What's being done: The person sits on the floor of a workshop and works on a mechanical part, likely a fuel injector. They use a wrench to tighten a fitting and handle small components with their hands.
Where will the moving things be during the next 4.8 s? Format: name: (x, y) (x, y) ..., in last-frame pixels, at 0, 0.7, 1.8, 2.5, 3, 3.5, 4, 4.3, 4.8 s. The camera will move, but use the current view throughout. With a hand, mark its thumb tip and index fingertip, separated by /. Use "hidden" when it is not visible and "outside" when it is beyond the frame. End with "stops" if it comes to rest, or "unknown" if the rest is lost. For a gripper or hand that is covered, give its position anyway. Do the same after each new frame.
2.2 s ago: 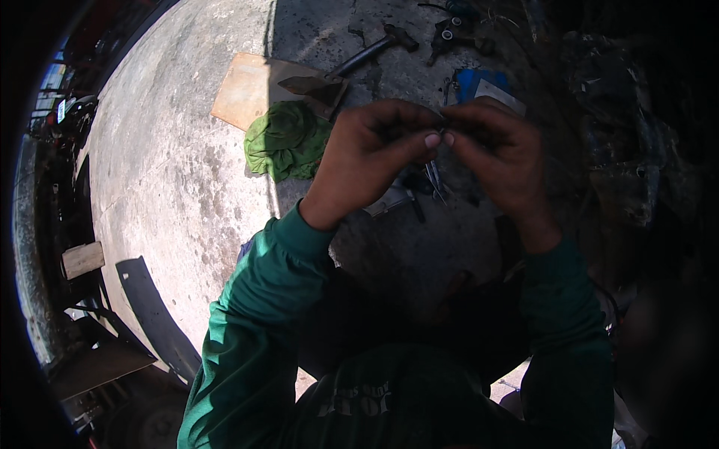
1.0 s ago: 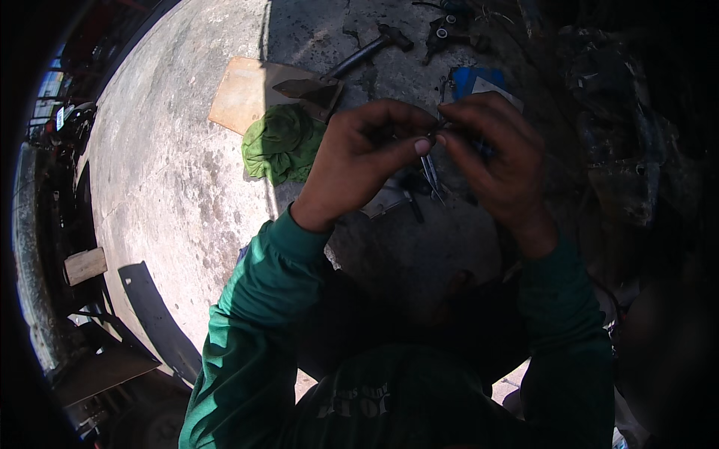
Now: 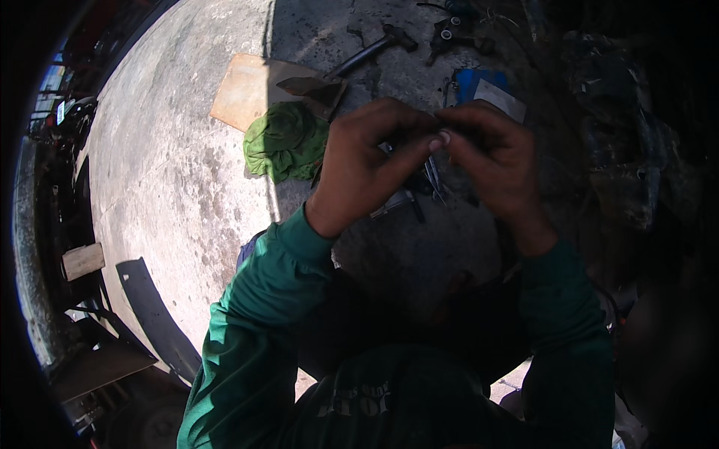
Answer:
small dark metal pin: (438, 130) (437, 134) (437, 129) (434, 142) (428, 139) (413, 118) (383, 176) (344, 231) (375, 223)
left hand: (435, 142)/(430, 127) (433, 144)/(432, 133) (418, 138)/(426, 124) (420, 142)/(419, 137) (421, 140)/(410, 142) (396, 107)/(396, 138) (370, 183)/(364, 173) (329, 232)/(331, 224) (364, 232)/(362, 227)
right hand: (448, 135)/(440, 117) (446, 138)/(439, 127) (448, 135)/(437, 127) (436, 144)/(437, 137) (437, 153)/(440, 140) (465, 128)/(463, 119) (482, 124)/(480, 117) (490, 113)/(489, 110) (480, 94)/(481, 94)

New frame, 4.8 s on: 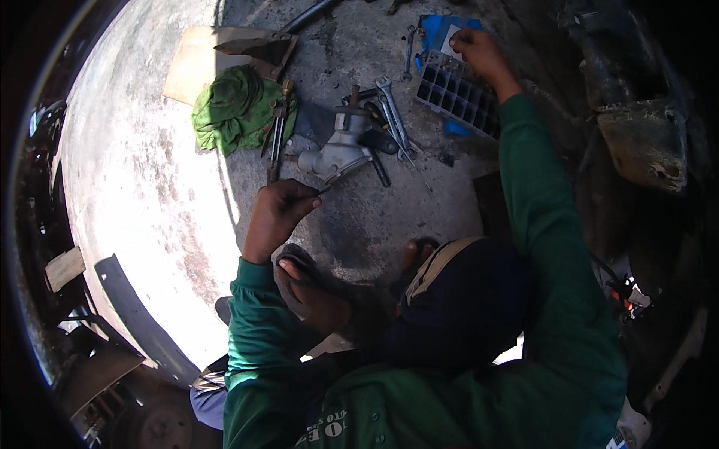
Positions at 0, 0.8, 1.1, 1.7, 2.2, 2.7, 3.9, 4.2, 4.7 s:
brass and steel cutting torch: (277, 137) (277, 137) (277, 137) (277, 137) (277, 137) (277, 137) (247, 167) (296, 171) (360, 179)
small dark metal pin: (324, 191) (389, 184) (388, 185) (410, 183) (405, 186) (401, 194) (402, 210) (402, 210) hidden
left hand: (313, 203)/(311, 197) (377, 189)/(379, 183) (377, 190)/(376, 188) (404, 189)/(400, 188) (399, 193)/(398, 197) (369, 189)/(354, 186) (235, 149)/(243, 144) (292, 156)/(305, 145) (374, 177)/(386, 163)
right hand: (448, 41)/(450, 42) (462, 52)/(463, 48) (458, 81)/(455, 77) (418, 181)/(415, 179) (411, 183)/(409, 183) (405, 187)/(410, 190) (463, 57)/(461, 53) (454, 54)/(454, 50) (408, 96)/(406, 95)

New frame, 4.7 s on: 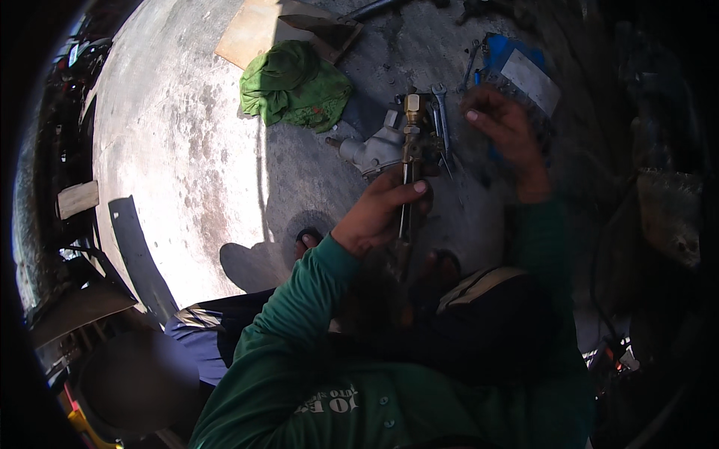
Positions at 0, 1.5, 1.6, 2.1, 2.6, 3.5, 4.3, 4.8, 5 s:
brass and steel cutting torch: (408, 180) (431, 191) (431, 191) (432, 192) (437, 195) stops
left hand: (422, 181)/(435, 170) (444, 191)/(460, 185) (444, 191)/(459, 185) (450, 197)/(458, 185) (458, 203)/(459, 191) stops
right hand: (472, 110)/(470, 108) (457, 164)/(446, 155) (456, 163)/(446, 152) (454, 158)/(453, 147) (455, 162)/(459, 151) (457, 162)/(454, 153) stops

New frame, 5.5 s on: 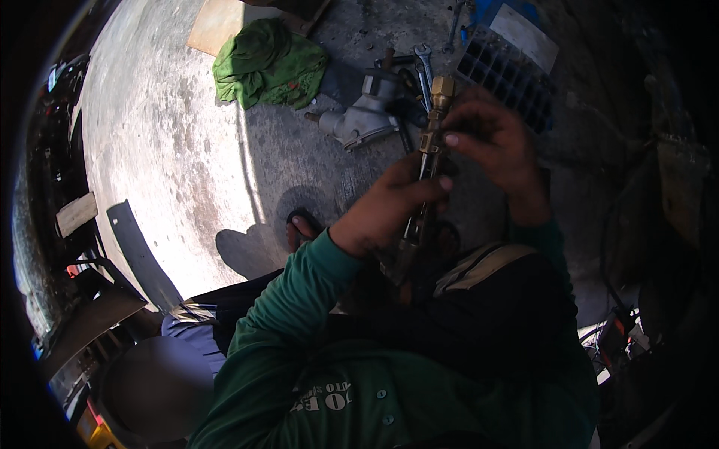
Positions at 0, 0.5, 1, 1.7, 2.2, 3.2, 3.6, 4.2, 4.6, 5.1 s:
brass and steel cutting torch: (427, 172) (416, 161) (391, 142) (392, 150) (399, 152) (406, 146) (422, 142) (421, 147) (395, 144) (401, 152)
left hand: (449, 182)/(450, 170) (437, 169)/(440, 155) (408, 157)/(403, 142) (401, 145)/(428, 137) (414, 150)/(429, 138) (435, 163)/(434, 147) (442, 163)/(439, 146) (433, 171)/(439, 159) (419, 152)/(419, 150) (426, 159)/(427, 158)
right hand: (449, 138)/(446, 125) (471, 120)/(464, 100) (456, 126)/(426, 126) (474, 157)/(453, 120) (469, 157)/(456, 124) (499, 136)/(474, 124) (489, 126)/(452, 114) (481, 132)/(446, 116) (448, 153)/(446, 133) (439, 160)/(440, 152)

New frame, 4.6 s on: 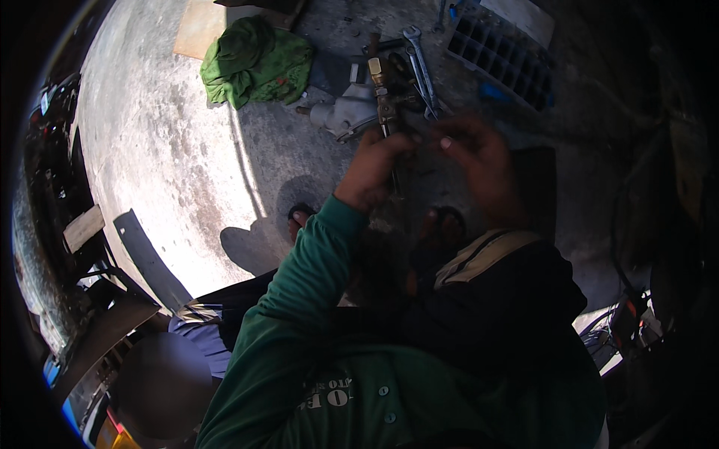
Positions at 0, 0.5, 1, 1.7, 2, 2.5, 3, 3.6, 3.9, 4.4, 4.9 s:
brass and steel cutting torch: (389, 132) (395, 141) (408, 155) (413, 153) (413, 153) (414, 153) (417, 153) (422, 153) (421, 152) (423, 148) (421, 142)
left hand: (414, 139)/(414, 137) (422, 146)/(423, 145) (438, 173)/(436, 164) (445, 169)/(441, 169) (447, 168)/(443, 168) (447, 168)/(443, 165) (451, 171)/(446, 166) (452, 177)/(442, 162) (453, 173)/(440, 160) (441, 175)/(420, 148) (413, 172)/(402, 151)
right hand: (444, 138)/(441, 117) (435, 146)/(435, 138) (425, 128)/(425, 119) (438, 132)/(427, 118) (440, 133)/(425, 117) (440, 133)/(425, 119) (446, 132)/(430, 119) (454, 133)/(435, 123) (449, 130)/(441, 119) (441, 136)/(439, 133) (442, 142)/(430, 135)

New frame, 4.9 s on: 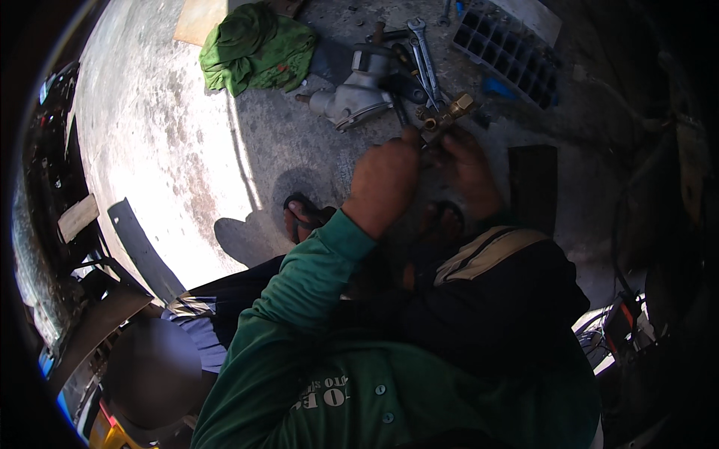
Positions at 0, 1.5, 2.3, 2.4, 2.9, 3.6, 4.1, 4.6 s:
brass and steel cutting torch: (425, 135) (399, 151) (378, 143) (379, 144) (384, 149) (392, 157) stops
left hand: (416, 165)/(405, 143) (424, 159)/(427, 152) (392, 150)/(393, 149) (394, 152)/(394, 150) (400, 161)/(399, 158) (401, 169)/(406, 170) (398, 165)/(402, 167) (400, 166)/(401, 167)
right hand: (446, 135)/(433, 128) (452, 115)/(433, 117) (490, 110)/(470, 106) (467, 119)/(459, 114) (438, 116)/(437, 106) (438, 117)/(439, 112) (440, 119)/(439, 112) (442, 128)/(435, 115)

